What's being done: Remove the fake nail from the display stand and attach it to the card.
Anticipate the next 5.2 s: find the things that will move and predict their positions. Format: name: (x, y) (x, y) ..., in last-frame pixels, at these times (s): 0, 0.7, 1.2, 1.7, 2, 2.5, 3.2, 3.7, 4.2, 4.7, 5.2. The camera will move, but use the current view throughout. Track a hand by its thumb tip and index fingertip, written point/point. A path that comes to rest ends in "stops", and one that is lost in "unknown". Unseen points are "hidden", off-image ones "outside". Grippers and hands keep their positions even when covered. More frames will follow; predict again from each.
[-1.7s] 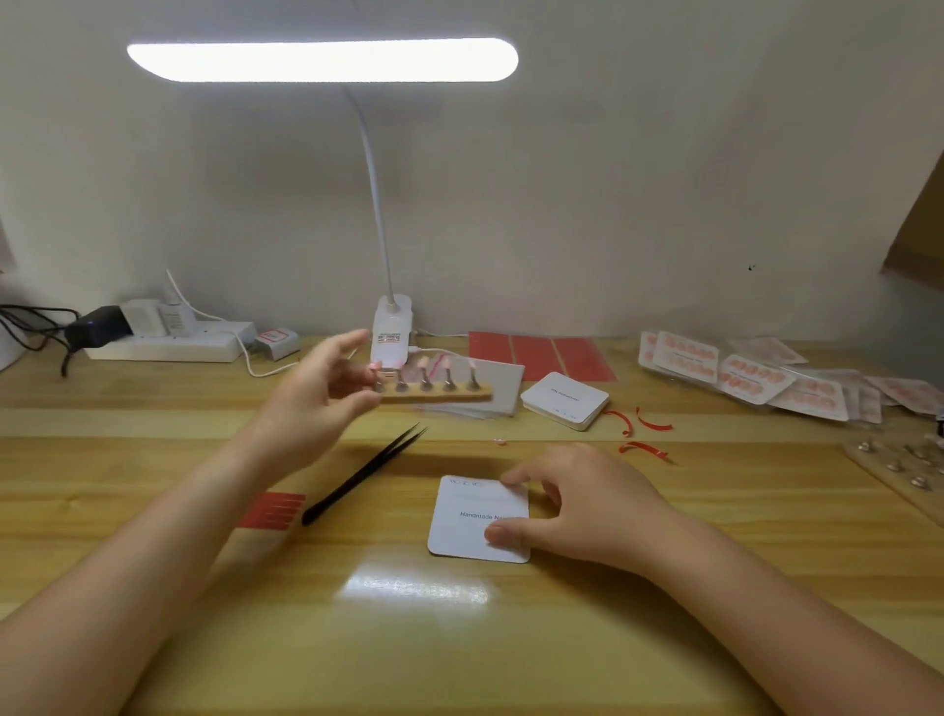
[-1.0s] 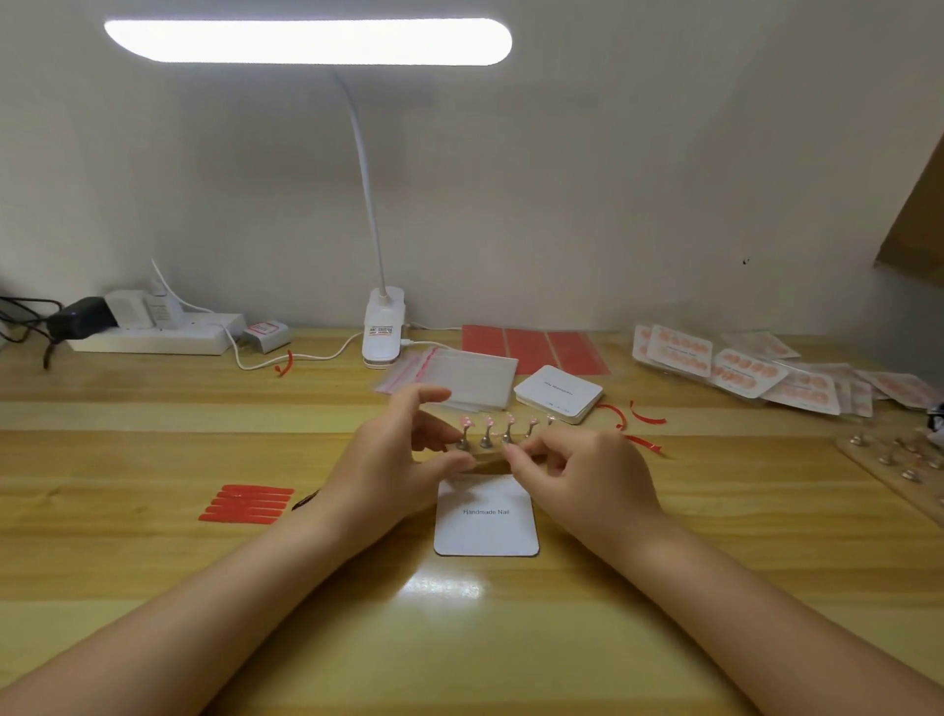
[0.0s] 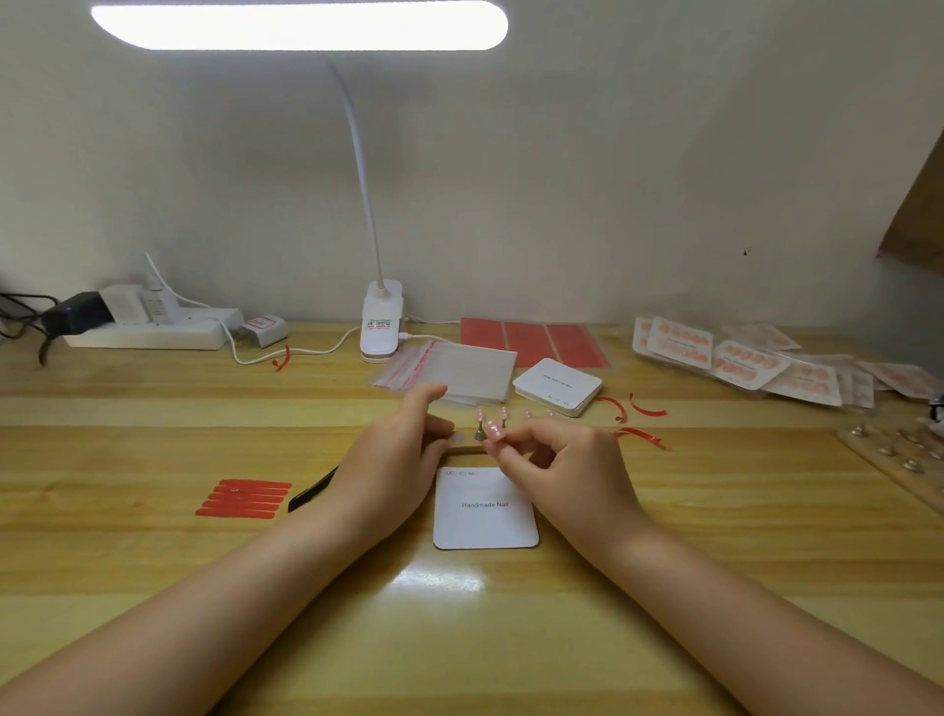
white Handmade Nail card: (485, 508) (485, 508) (485, 508) (485, 508) (485, 508) (485, 508) (485, 508) (485, 508) (485, 508) (479, 504) (482, 450)
large pink fake nail: (493, 431) (483, 438) (485, 436) hidden hidden hidden hidden (474, 425) (452, 420) (450, 435) (445, 410)
small metal nail holder: (491, 443) hidden hidden (498, 430) (480, 435) (467, 425) hidden hidden (470, 438) stops
left hand: (450, 435)/(447, 374) (486, 450)/(481, 387) (483, 445)/(477, 381) (441, 422)/(433, 381) (446, 426)/(433, 375) (442, 420)/(429, 367) (471, 450)/(460, 367) (483, 441)/(463, 353) (464, 428)/(432, 346) (460, 433)/(430, 365) (449, 413)/(431, 351)
right hand: (490, 439)/(491, 446) (486, 449)/(485, 447) (490, 448)/(491, 451) (490, 439)/(497, 446) (471, 437)/(483, 453) (457, 422)/(471, 437) (456, 434)/(455, 433) (479, 399)/(478, 431) (499, 563)/(486, 459) (493, 545)/(497, 463) (492, 498)/(506, 404)

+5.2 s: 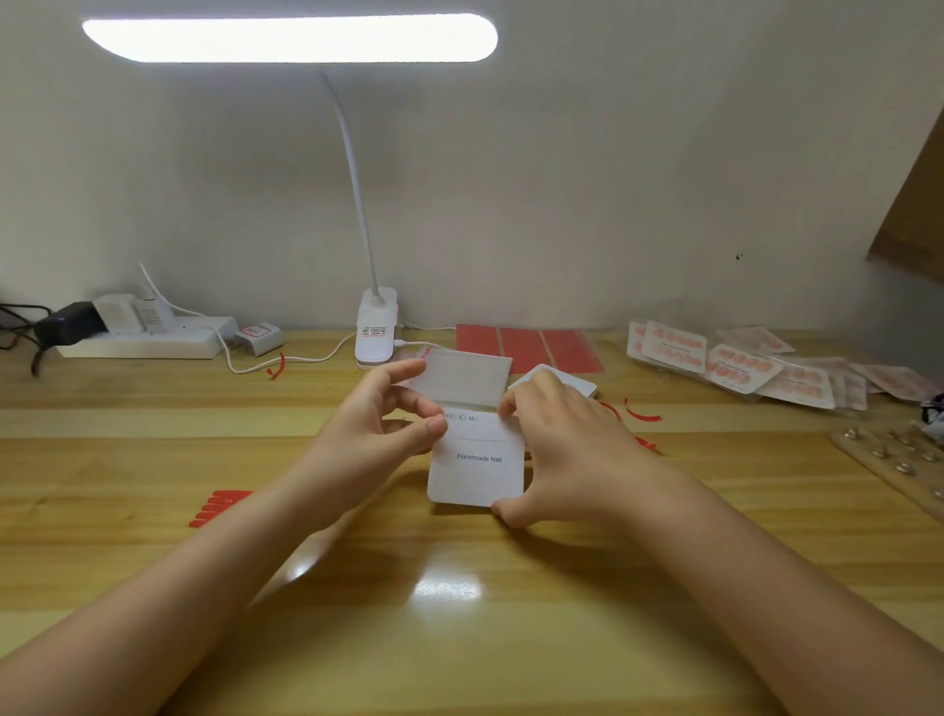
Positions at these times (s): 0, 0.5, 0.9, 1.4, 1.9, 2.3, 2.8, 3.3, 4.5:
white Handmade Nail card: (476, 458) (472, 388) (497, 371) (488, 377) (479, 382) (481, 379) (483, 379) (482, 379) (475, 391)
large pink fake nail: (440, 418) (438, 376) (430, 349) (440, 350) (445, 355) (444, 352) (447, 355) (446, 353) (439, 369)
left hand: (443, 421)/(425, 358) (442, 389)/(418, 320) (441, 357)/(416, 331) (446, 361)/(430, 348) (440, 366)/(435, 357) (441, 356)/(427, 328) (441, 360)/(438, 341) (435, 360)/(441, 334) (421, 359)/(421, 328)
right hand: (487, 506)/(500, 411) (466, 384)/(483, 372) (491, 383)/(488, 362) (485, 387)/(476, 373) (472, 392)/(463, 372) (475, 389)/(468, 372) (476, 388)/(470, 369) (477, 389)/(470, 373) (470, 396)/(463, 376)

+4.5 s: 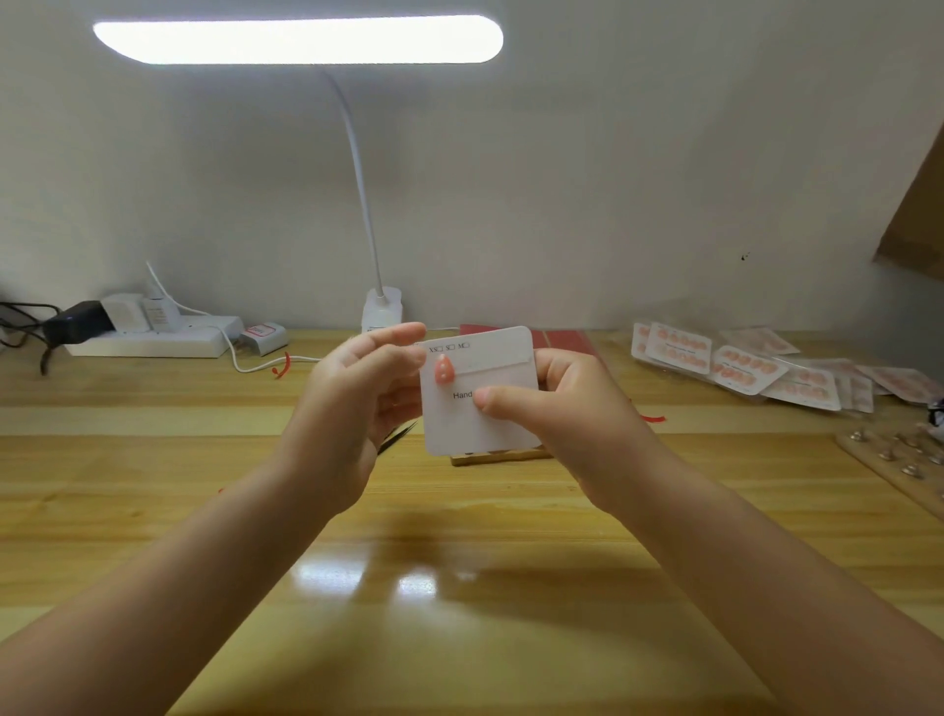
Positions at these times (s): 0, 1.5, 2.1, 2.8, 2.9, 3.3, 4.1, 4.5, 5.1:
wooden nail display base: (510, 456) (488, 460) stops
white Handmade Nail card: (479, 391) (484, 535) stops
large pink fake nail: (444, 369) (458, 509) (458, 509) (458, 509) (458, 509) (458, 509) (458, 509) (458, 509) (454, 519)
pink fake nail: hidden (497, 429) (488, 426) (468, 433) (467, 432) (466, 432) (451, 421) stops
left hand: (426, 359)/(426, 328) (464, 457)/(466, 416) (461, 426)/(455, 429) (465, 444)/(464, 398) (464, 442)/(463, 395) (464, 439)/(461, 388) (458, 430)/(432, 367) (463, 434)/(440, 369) (460, 433)/(440, 370)
right hand: (474, 396)/(467, 375) (492, 423)/(508, 452) (489, 433)/(487, 437) (478, 441)/(472, 436) (478, 441)/(472, 436) (478, 439)/(471, 438) (487, 433)/(489, 441) (489, 435)/(497, 448) (502, 573)/(484, 472)

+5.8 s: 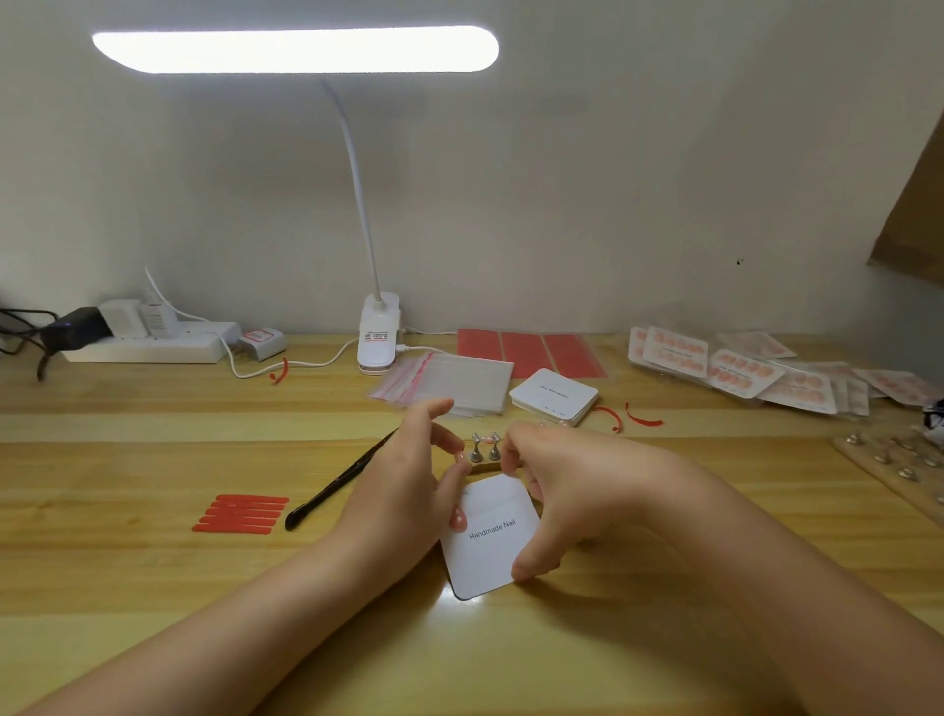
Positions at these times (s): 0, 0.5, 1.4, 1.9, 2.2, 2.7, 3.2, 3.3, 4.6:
white Handmade Nail card: (493, 533) (461, 469) (472, 385) (471, 383) (468, 384) (480, 378) (488, 377) (489, 375) (468, 387)
large pink fake nail: (459, 520) (424, 453) hidden hidden hidden hidden (453, 350) (453, 349) hidden
pink fake nail: (459, 456) (430, 388) (452, 354) (455, 358) (455, 361) (465, 357) (475, 352) (475, 350) (453, 362)
left hand: (469, 459)/(454, 393) (431, 398)/(405, 336) (449, 359)/(442, 354) (450, 354)/(437, 298) (447, 354)/(436, 291) (449, 370)/(445, 298) (458, 359)/(419, 306) (460, 360)/(416, 304) (454, 360)/(436, 300)
right hand: (509, 572)/(499, 473) (451, 452)/(451, 434) (471, 378)/(455, 345) (472, 381)/(454, 340) (472, 380)/(452, 338) (479, 374)/(461, 336) (476, 365)/(469, 344) (472, 364)/(465, 346) (463, 381)/(449, 352)

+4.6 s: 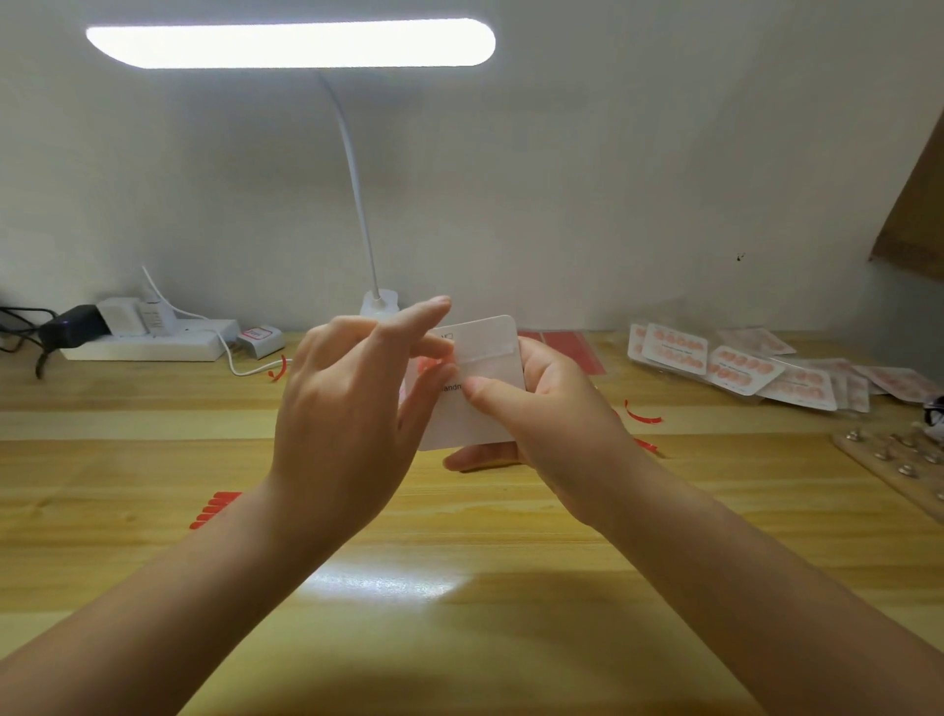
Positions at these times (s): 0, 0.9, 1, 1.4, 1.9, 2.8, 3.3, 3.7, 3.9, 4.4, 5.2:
white Handmade Nail card: (465, 384) (484, 375) (487, 377) (492, 381) (476, 383) (462, 401) (458, 409) (482, 519) (488, 529) (471, 518) (470, 517)
large pink fake nail: hidden (449, 350) (453, 352) (457, 359) (445, 355) (426, 372) (442, 435) (453, 479) (458, 499) (445, 494) (449, 487)
pink fake nail: (450, 359) (470, 349) (472, 348) (469, 351) (464, 355) (447, 371) hidden hidden hidden (461, 493) (467, 493)
left hand: (451, 356)/(432, 297) (450, 355)/(420, 311) (453, 357)/(424, 313) (455, 362)/(429, 309) (451, 355)/(420, 317) (447, 373)/(418, 304) (445, 370)/(419, 309) (488, 468)/(474, 407) (488, 478)/(467, 406) (480, 471)/(443, 412) (457, 420)/(452, 452)
right hand: (460, 378)/(446, 349) (470, 365)/(462, 350) (472, 350)/(461, 350) (470, 352)/(467, 352) (480, 347)/(458, 356) (450, 404)/(451, 354) (456, 397)/(449, 368) (529, 402)/(535, 429) (518, 424)/(534, 443) (507, 425)/(532, 446) (501, 434)/(505, 441)

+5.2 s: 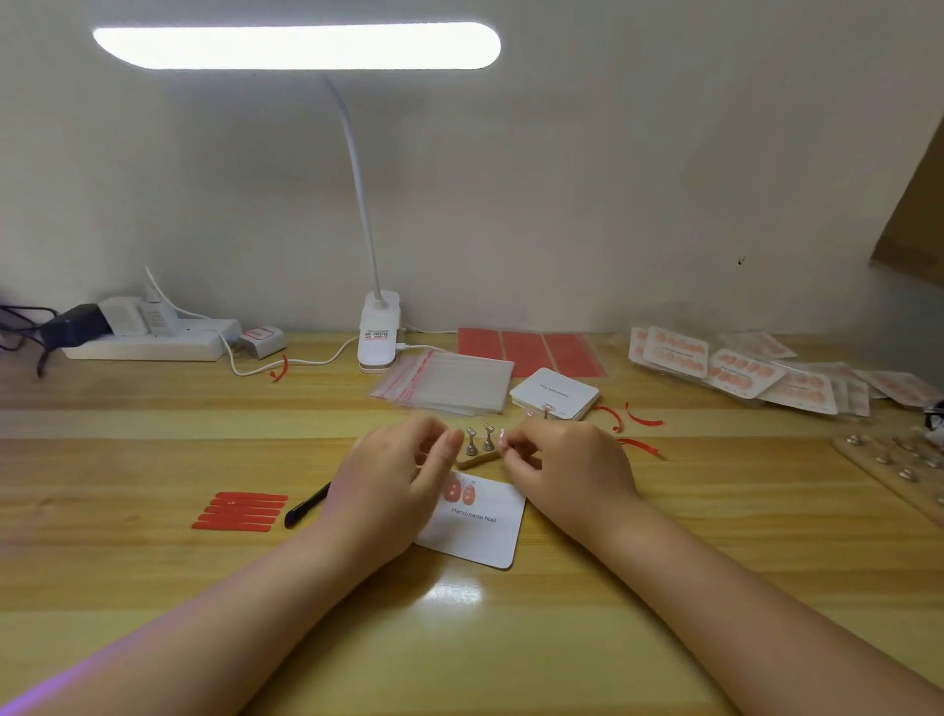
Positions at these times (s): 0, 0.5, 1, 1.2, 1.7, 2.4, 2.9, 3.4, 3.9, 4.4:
white Handmade Nail card: (472, 518) (466, 505) (464, 506) (464, 506) (464, 506) (464, 506) (464, 506) (464, 506) (469, 508) (471, 499)
pink fake nail: (469, 495) (463, 490) (457, 485) (457, 485) (457, 485) (457, 485) (457, 485) (457, 485) (456, 487) (457, 477)
pink fake nail: (503, 437) (489, 429) (471, 440) (469, 442) (468, 439) (459, 425) (457, 428) (463, 437) (452, 431) (445, 435)
small metal nail holder: (506, 447) (492, 441) hidden hidden hidden (474, 435) (505, 421) (511, 426) (509, 424) hidden
left hand: (460, 422)/(454, 453) (480, 467)/(465, 429) (476, 454)/(465, 385) (479, 447)/(461, 381) (472, 442)/(456, 375) (461, 430)/(434, 364) (459, 440)/(430, 372) (466, 444)/(442, 376) (457, 437)/(431, 374) (447, 433)/(420, 373)
right hand: (502, 435)/(506, 442) (491, 437)/(485, 434) (481, 447)/(474, 441) (485, 448)/(478, 445) (487, 444)/(479, 439) (485, 444)/(479, 442) (503, 423)/(504, 437) (503, 424)/(504, 435) (477, 531)/(487, 472) (475, 534)/(491, 449)

